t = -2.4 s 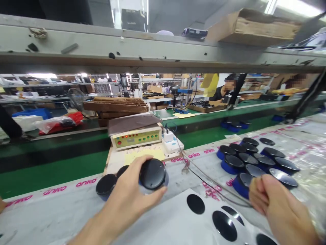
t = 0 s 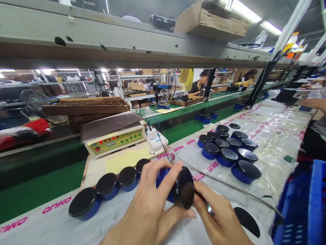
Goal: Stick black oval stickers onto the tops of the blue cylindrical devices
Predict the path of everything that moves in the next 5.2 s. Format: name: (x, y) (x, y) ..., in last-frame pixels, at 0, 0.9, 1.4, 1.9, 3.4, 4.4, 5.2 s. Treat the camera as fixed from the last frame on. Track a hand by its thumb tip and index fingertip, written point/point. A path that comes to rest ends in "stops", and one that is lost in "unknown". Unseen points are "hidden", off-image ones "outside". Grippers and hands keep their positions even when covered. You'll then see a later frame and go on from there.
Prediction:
blue cylindrical device with black top: (177, 186) (164, 162) (163, 161) (163, 161) (163, 161) (163, 161) (153, 145)
blue cylindrical device with black top: (210, 150) (210, 150) (196, 159) (171, 175) (183, 191) (126, 152) (119, 216)
black test cable with plug: (168, 157) (198, 167) (176, 151) (174, 153) (174, 158) hidden (178, 159)
left hand: (192, 208)/(181, 166) (170, 172)/(165, 153) (174, 157)/(175, 151) (163, 155)/(173, 160) (196, 213)/(188, 198) (148, 172)/(140, 139) (121, 224)/(130, 191)
right hand: (194, 197)/(185, 192) (221, 160)/(222, 166) (197, 162)/(205, 157) (197, 182)/(200, 196) (198, 200)/(194, 203) unknown

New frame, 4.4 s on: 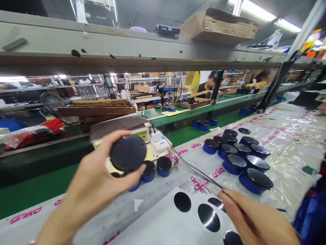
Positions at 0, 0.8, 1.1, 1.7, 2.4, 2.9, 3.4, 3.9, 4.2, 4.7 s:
blue cylindrical device with black top: (164, 166) (157, 147) (141, 147) stops
blue cylindrical device with black top: (128, 154) (125, 212) (120, 216) stops
blue cylindrical device with black top: (211, 146) (211, 146) (211, 146) (208, 146) (148, 197) (151, 198) (155, 202) (130, 179) (164, 197) (161, 197)
black test cable with plug: hidden (181, 163) (185, 161) (192, 159) (171, 170) (161, 167) (159, 163) (181, 166) (174, 169) (154, 155)
left hand: (149, 174)/(142, 142) (124, 223)/(133, 192) (149, 179)/(143, 160) (159, 181)/(160, 165) (143, 188)/(154, 177) (162, 226)/(145, 172) (154, 217)/(158, 206) (140, 197)/(140, 170) (166, 217)/(165, 183) (91, 213)/(86, 192)

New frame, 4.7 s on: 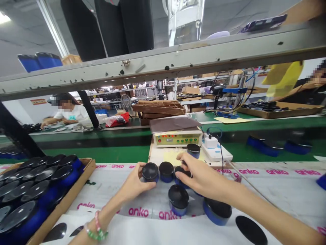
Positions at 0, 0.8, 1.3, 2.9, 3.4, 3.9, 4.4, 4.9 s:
blue cylindrical device with black top: (178, 199) (178, 199) (178, 199) (178, 199) (178, 199) (178, 199) (187, 195) (196, 195)
blue cylindrical device with black top: (218, 209) (218, 209) (218, 209) (218, 209) (218, 209) (218, 209) (208, 201) (214, 199)
blue cylindrical device with black top: (150, 173) (133, 174) (124, 178) stops
blue cylindrical device with black top: (166, 171) (166, 171) (165, 169) (128, 196) stops
black test cable with plug: (222, 160) (217, 160) (215, 160) hidden hidden hidden (260, 191) (264, 187)
white sheet of black oval stickers: (183, 231) (183, 231) (183, 231) (183, 231) (199, 237) (219, 243) (257, 237) (257, 237)
left hand: (156, 183)/(152, 168) (138, 181)/(133, 169) (171, 178)/(167, 159) (129, 202)/(132, 182) unknown
right hand: (180, 172)/(178, 165) (183, 165)/(186, 158) (181, 181)/(182, 175) unknown

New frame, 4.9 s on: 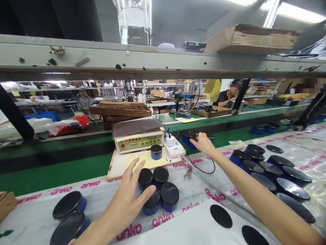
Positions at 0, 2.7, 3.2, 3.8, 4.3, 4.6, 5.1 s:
blue cylindrical device with black top: (194, 142) (179, 201) (167, 156) (177, 171) stops
blue cylindrical device with black top: hidden (179, 138) (179, 138) (188, 130) (170, 190) stops
black test cable with plug: (205, 171) (201, 178) (203, 162) (197, 157) (196, 171) (200, 175) (199, 174)
left hand: (150, 185)/(146, 162) (171, 205)/(175, 176) (180, 167)/(178, 151) (173, 163)/(174, 154) (162, 168)/(177, 175) (167, 175)/(175, 171) (187, 209)/(170, 168)
right hand: (190, 141)/(192, 138) (208, 200)/(203, 204) (209, 151)/(211, 155) (182, 133)/(185, 131) (203, 193)/(196, 203) (197, 202)/(193, 207) (193, 199)/(186, 202)

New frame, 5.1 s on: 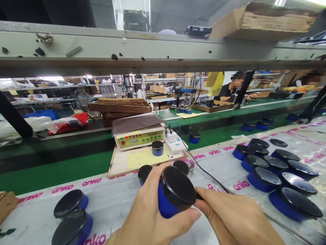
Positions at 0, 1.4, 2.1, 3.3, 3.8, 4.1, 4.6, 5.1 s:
blue cylindrical device with black top: (176, 192) (151, 169) (187, 190) stops
blue cylindrical device with black top: (194, 137) (194, 137) (189, 130) (157, 189) (165, 193) (165, 198) (120, 152) (128, 189)
black test cable with plug: (205, 171) (203, 173) (201, 160) (200, 172) (184, 164) (185, 163) (186, 160) (191, 154)
left hand: (193, 210)/(173, 165) (163, 180)/(161, 156) (186, 180)/(183, 160) (172, 201)/(152, 166) (171, 208)/(170, 203) (166, 207)/(167, 208) (131, 164)/(127, 147) (145, 186)/(152, 170)
right hand: (199, 198)/(191, 201) (225, 195)/(226, 193) (186, 132)/(189, 130) (190, 198)/(187, 210) (190, 199)/(183, 207) unknown

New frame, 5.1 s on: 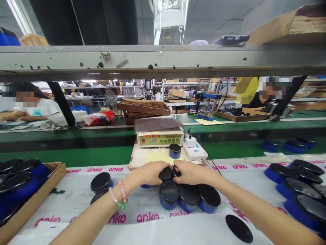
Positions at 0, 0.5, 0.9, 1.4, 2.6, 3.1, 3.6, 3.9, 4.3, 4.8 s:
blue cylindrical device with black top: (178, 171) (179, 160) (174, 177) (120, 178) (116, 179) stops
blue cylindrical device with black top: (169, 195) (169, 195) (169, 195) (169, 195) (169, 195) (169, 195) (178, 198) (173, 197) (176, 190) (176, 188)
blue cylindrical device with black top: (188, 197) (188, 197) (188, 197) (184, 196) (174, 199) (124, 210) stops
blue cylindrical device with black top: (166, 174) (166, 174) (166, 174) (166, 174) (166, 174) (166, 174) (168, 169) (184, 171) stops
blue cylindrical device with black top: (209, 198) (209, 198) (209, 198) (209, 198) (209, 198) (209, 198) (209, 198) (209, 198) (209, 198) (203, 196)
blue cylindrical device with black top: (147, 182) (145, 179) (143, 176) (143, 176) (143, 176) (143, 176) (155, 175) (160, 175) (168, 175) (165, 172)
black test cable with plug: (213, 162) (207, 160) (199, 158) (208, 180) (205, 172) (206, 166) (220, 176) (222, 176) (222, 178) (215, 175)
left hand: (162, 184)/(170, 171) (172, 180)/(171, 149) (180, 189)/(173, 152) (125, 181)/(125, 168) (168, 208)/(173, 175) (141, 198)/(144, 175) (174, 181)/(169, 164) (188, 181)/(184, 163) (171, 163)/(170, 158) (126, 181)/(120, 171)
right hand: (173, 177)/(175, 172) (176, 161)/(177, 158) (170, 161)/(169, 164) (187, 203)/(187, 197) (174, 184)/(172, 179) (198, 183)/(199, 175) (182, 207)/(186, 202) (176, 210)/(183, 204) (178, 197)/(182, 193) (194, 197)/(202, 190)

